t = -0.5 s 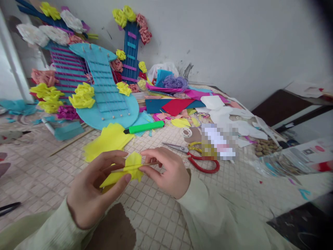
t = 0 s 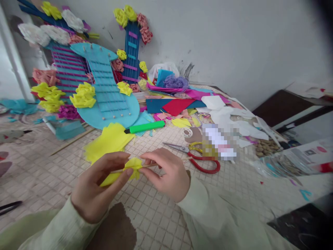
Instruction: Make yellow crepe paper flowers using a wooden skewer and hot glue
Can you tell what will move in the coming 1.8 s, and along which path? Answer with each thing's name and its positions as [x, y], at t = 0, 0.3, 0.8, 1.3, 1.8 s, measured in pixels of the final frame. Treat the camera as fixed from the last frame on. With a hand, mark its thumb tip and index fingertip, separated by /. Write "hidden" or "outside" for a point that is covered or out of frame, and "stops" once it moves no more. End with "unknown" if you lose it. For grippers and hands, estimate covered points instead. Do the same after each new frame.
yellow crepe paper flower strip: [127, 171] [128, 173] [128, 177] [129, 178] [128, 170]
wooden skewer: [149, 166] [151, 170] [150, 176] [148, 179] [150, 169]
left hand: [132, 168]/[130, 159] [133, 171]/[132, 161] [136, 176]/[134, 161] [137, 180]/[136, 164] [134, 170]/[130, 159]
right hand: [142, 168]/[140, 159] [142, 167]/[143, 172] [137, 170]/[140, 173] [134, 174]/[141, 175] [139, 174]/[144, 159]

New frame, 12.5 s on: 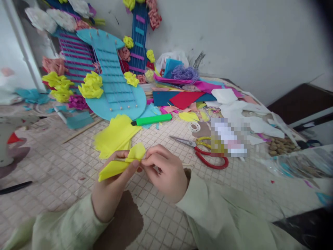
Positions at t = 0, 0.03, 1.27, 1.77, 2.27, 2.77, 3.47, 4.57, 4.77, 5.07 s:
yellow crepe paper flower strip: [125, 162] [124, 161] [123, 161] [125, 161] [117, 159] [96, 153] [126, 163] [126, 175] [125, 174] [125, 179]
wooden skewer: [153, 165] [153, 164] [145, 163] [148, 162] [139, 159] [162, 148] [146, 144] [141, 155] [140, 162] [140, 160]

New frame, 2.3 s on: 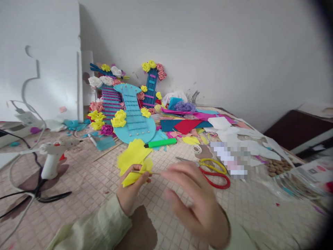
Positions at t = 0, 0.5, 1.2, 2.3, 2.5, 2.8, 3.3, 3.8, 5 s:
yellow crepe paper flower strip: [138, 173] [126, 167] [147, 175] [147, 185] [145, 184] [146, 189] [146, 192] [148, 194] [150, 186]
wooden skewer: [155, 174] [172, 165] [160, 161] [156, 170] [156, 176] [156, 175] [156, 176] [158, 178] [159, 175]
left hand: [148, 171]/[143, 170] [138, 162]/[133, 161] [140, 167]/[148, 164] [153, 181]/[156, 180] [152, 178]/[152, 176] [153, 179]/[156, 175] [154, 181]/[158, 175] [154, 185]/[159, 176] [151, 177]/[153, 170]
right hand: [161, 187]/[157, 167] [173, 172]/[174, 174] [157, 172]/[167, 175] [157, 178]/[160, 183] [159, 174]/[163, 184] [158, 175]/[158, 179] [163, 177]/[150, 176] [155, 179]/[153, 172] [158, 176]/[154, 175]

